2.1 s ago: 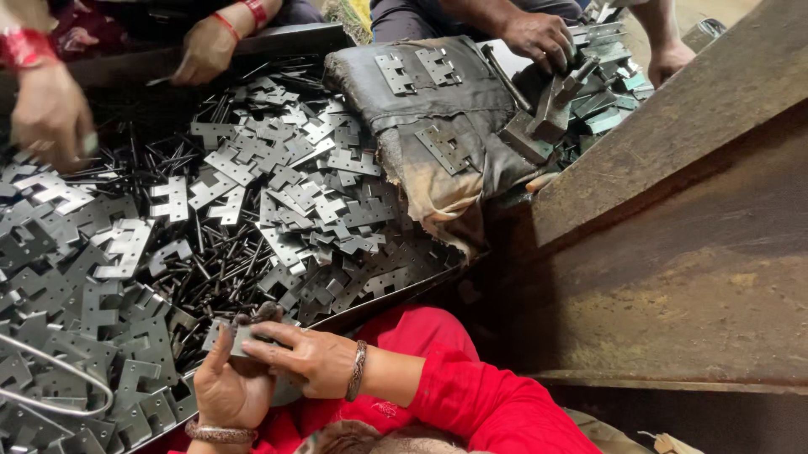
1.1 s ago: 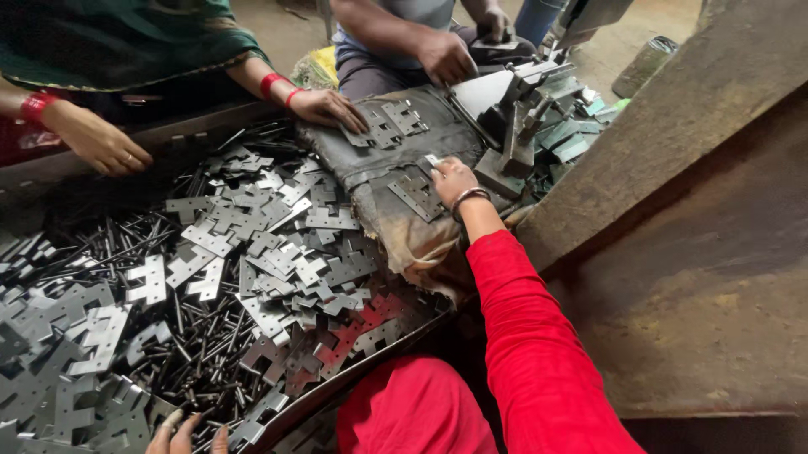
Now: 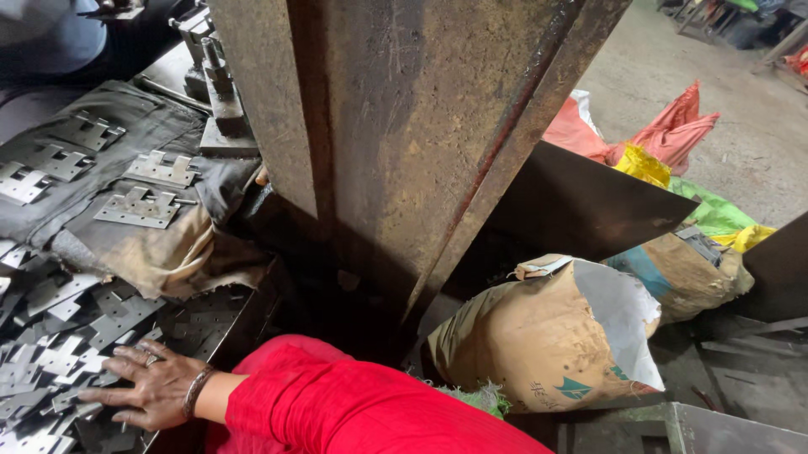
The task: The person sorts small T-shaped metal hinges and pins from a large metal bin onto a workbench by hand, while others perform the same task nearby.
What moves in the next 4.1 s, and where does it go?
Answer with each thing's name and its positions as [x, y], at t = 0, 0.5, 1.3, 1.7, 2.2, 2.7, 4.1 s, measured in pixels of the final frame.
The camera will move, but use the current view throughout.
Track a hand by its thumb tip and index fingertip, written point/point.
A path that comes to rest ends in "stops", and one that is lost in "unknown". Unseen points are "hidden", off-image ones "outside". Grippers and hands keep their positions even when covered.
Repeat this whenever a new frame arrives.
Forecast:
left hand: [169, 415]/[135, 416] [217, 406]/[186, 404] [230, 407]/[199, 404] [240, 394]/[210, 390] outside outside outside
right hand: [119, 417]/[81, 393] [120, 392]/[119, 322] [148, 357]/[137, 312] [153, 354]/[146, 311] [188, 338]/[177, 302] [211, 328]/[196, 290] [205, 336]/[190, 296]

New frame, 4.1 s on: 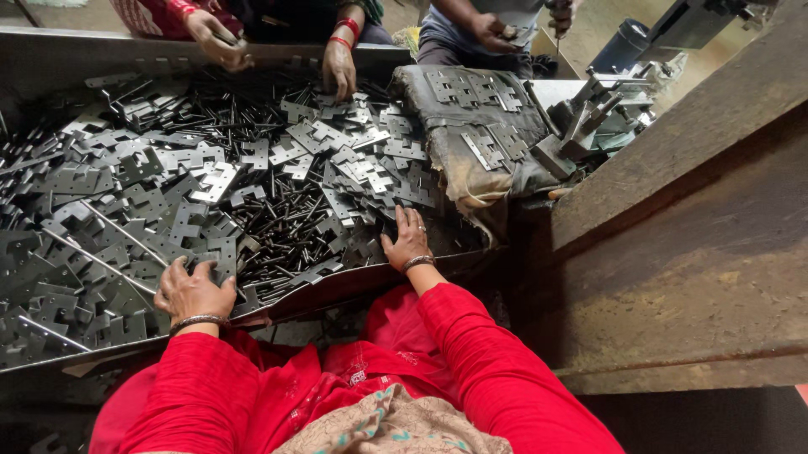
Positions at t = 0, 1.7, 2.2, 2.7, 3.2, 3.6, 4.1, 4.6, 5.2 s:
notched steel hinge leaf: hidden hidden hidden hidden hidden [290, 264] [305, 269] [329, 268] [256, 265]
right hand: [384, 237]/[400, 204] [363, 226]/[380, 191] [368, 234]/[377, 201] [402, 239]/[417, 212] [412, 238]/[425, 215] [364, 265]/[361, 228] [357, 229]/[360, 218] [355, 239]/[362, 221] [379, 272]/[385, 257]

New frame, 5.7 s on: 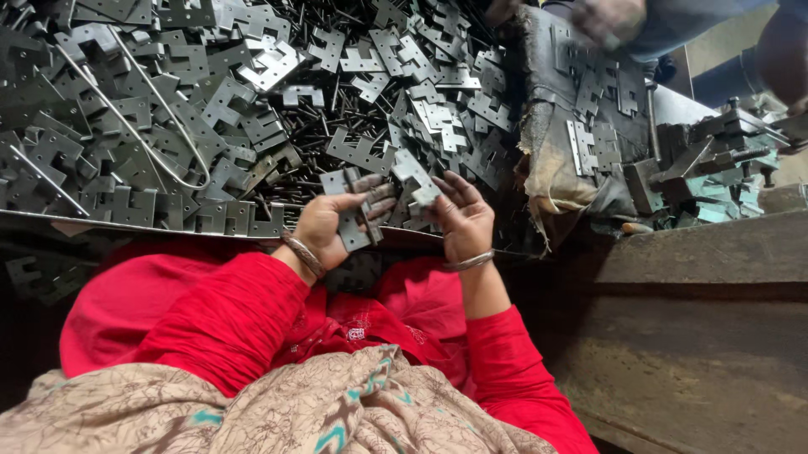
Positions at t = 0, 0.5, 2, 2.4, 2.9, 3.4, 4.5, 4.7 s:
notched steel hinge leaf: [350, 208] [359, 190] [562, 98] [569, 110] hidden hidden hidden hidden
notched steel hinge leaf: [414, 177] [374, 192] [569, 97] [582, 113] hidden hidden hidden hidden
notched steel hinge leaf: hidden hidden [236, 138] [297, 151] [331, 181] [189, 153] [601, 118] [579, 120]
notched steel hinge leaf: hidden hidden hidden [344, 210] [365, 201] [464, 183] [607, 109] [585, 118]
notched steel hinge leaf: hidden hidden hidden hidden hidden hidden [273, 226] [285, 212]
left hand: [358, 194]/[375, 179] [296, 170]/[350, 169] [196, 100]/[219, 89] [300, 155]/[304, 143] [313, 178]/[316, 178] [200, 121]/[210, 118] [269, 235]/[272, 210] [298, 224]/[288, 202]
right hand: [440, 197]/[446, 172] [370, 243]/[362, 212] [553, 118]/[564, 95] [376, 210]/[367, 171] [376, 216]/[358, 200] [479, 177]/[481, 168] [595, 133]/[618, 101] [575, 140]/[582, 106]

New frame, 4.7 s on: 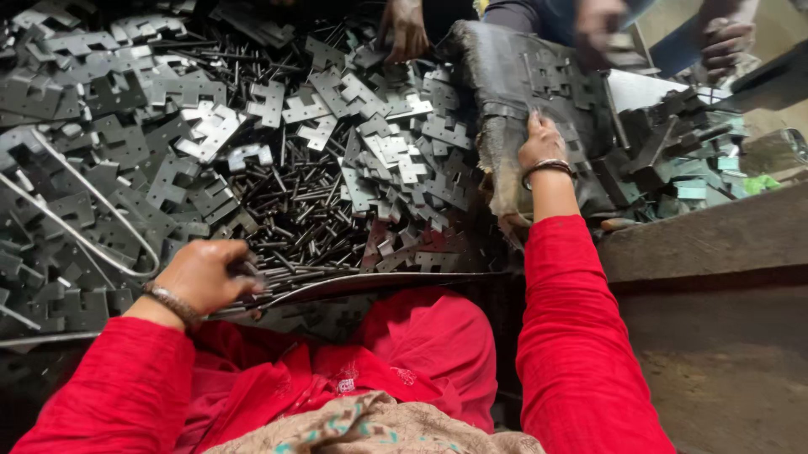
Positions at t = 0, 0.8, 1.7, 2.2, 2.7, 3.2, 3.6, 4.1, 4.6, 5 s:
notched steel hinge leaf: [246, 271] [135, 201] [188, 225] [276, 289] [263, 267] [390, 233] [540, 143] [535, 135] [535, 135] hidden
notched steel hinge leaf: hidden hidden [424, 208] [394, 235] [271, 273] [392, 228] [551, 143] [546, 134] [546, 134] hidden
notched steel hinge leaf: hidden hidden hidden hidden hidden hidden [248, 235] [280, 216] [305, 216] [314, 216]
notched steel hinge leaf: hidden hidden hidden hidden hidden hidden hidden [375, 220] [388, 205] [389, 234]
left hand: [261, 281]/[248, 260] [208, 212]/[179, 165] [226, 213]/[226, 204] [290, 250]/[316, 238] [286, 244]/[310, 238] [264, 224]/[239, 196] [259, 269]/[257, 231] [252, 220]/[248, 208] [303, 221]/[303, 210] [308, 226]/[312, 222]
right hand: [536, 139]/[536, 105] [378, 187]/[374, 172] [433, 203]/[443, 185] [415, 252]/[413, 239] [328, 306]/[305, 271] [413, 239]/[405, 209] [523, 154]/[533, 125] [414, 198]/[410, 167] [399, 224]/[399, 216] [404, 232]/[402, 216]

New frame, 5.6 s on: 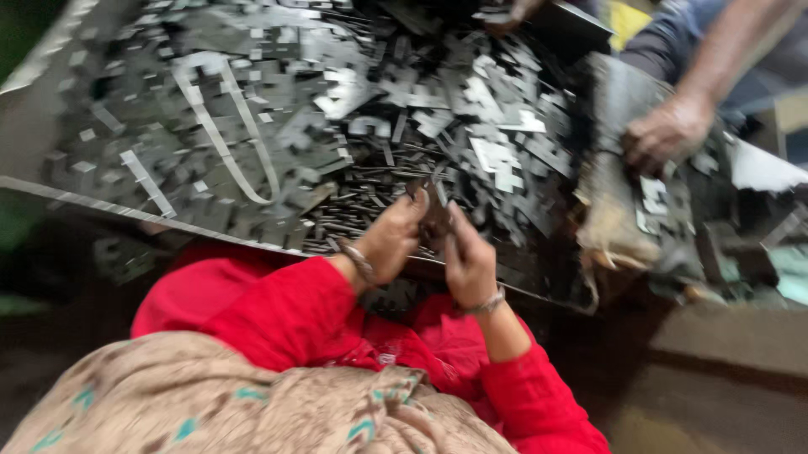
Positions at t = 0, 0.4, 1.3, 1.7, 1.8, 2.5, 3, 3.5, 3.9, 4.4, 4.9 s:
notched steel hinge leaf: [431, 212] [596, 169] [600, 140] [578, 157] [573, 168] [520, 202] [538, 204] [604, 148] [626, 155] [626, 155] hidden
notched steel hinge leaf: [437, 212] [607, 171] [601, 143] [578, 161] [573, 172] [521, 206] [546, 205] [613, 153] [641, 158] [641, 158] hidden
notched steel hinge leaf: hidden [340, 139] [360, 206] [348, 206] [358, 223] [360, 233] [356, 230] [361, 236] [374, 222] stops
left hand: [404, 185]/[425, 202] [342, 162]/[333, 140] [347, 184]/[358, 194] [344, 198]/[349, 181] [354, 218]/[365, 194] [362, 228]/[363, 214] [356, 226]/[356, 212] [358, 235]/[357, 216] [375, 225]/[370, 207] [358, 219]/[360, 211] [361, 212]/[360, 209]
right hand: [444, 238]/[445, 204] [595, 201]/[614, 171] [593, 186]/[611, 149] [573, 203]/[588, 167] [562, 210]/[578, 173] [506, 237]/[526, 209] [548, 225]/[551, 202] [597, 165]/[607, 145] [510, 199]/[522, 177] [478, 235]/[495, 189] [494, 222]/[492, 207]

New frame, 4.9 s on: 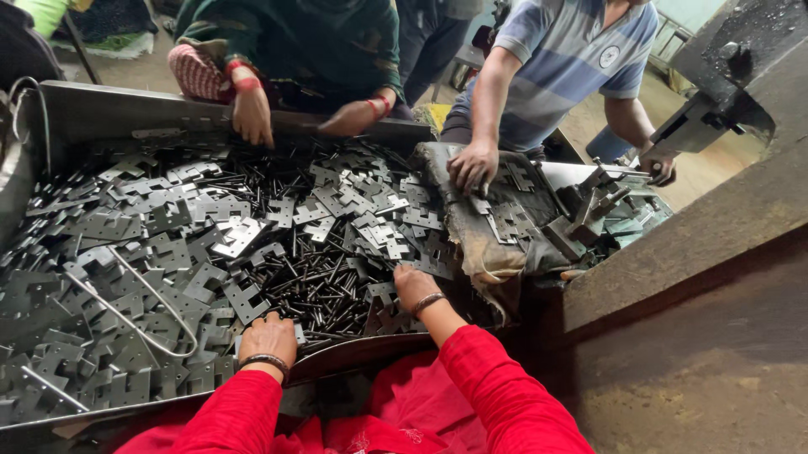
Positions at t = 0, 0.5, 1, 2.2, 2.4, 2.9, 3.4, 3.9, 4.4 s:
notched steel hinge leaf: [290, 335] [249, 343] [205, 340] [400, 273] [456, 218] [494, 171] [498, 195] stops
notched steel hinge leaf: [399, 267] [363, 268] [393, 264] [404, 273] [463, 216] [497, 169] [508, 195] stops
left hand: [282, 332]/[282, 330] [259, 338]/[255, 332] [177, 315]/[202, 315] [275, 321]/[253, 296] [254, 326]/[235, 303] [241, 337]/[220, 323] [244, 344]/[224, 329] [245, 336]/[219, 322] [248, 326]/[229, 316]
right hand: [404, 288]/[398, 277] [384, 271]/[382, 259] [407, 250]/[406, 243] [415, 281]/[403, 260] [461, 241]/[468, 216] [489, 196]/[500, 178] [419, 257]/[417, 245] [387, 291]/[393, 273] [382, 288]/[389, 273]

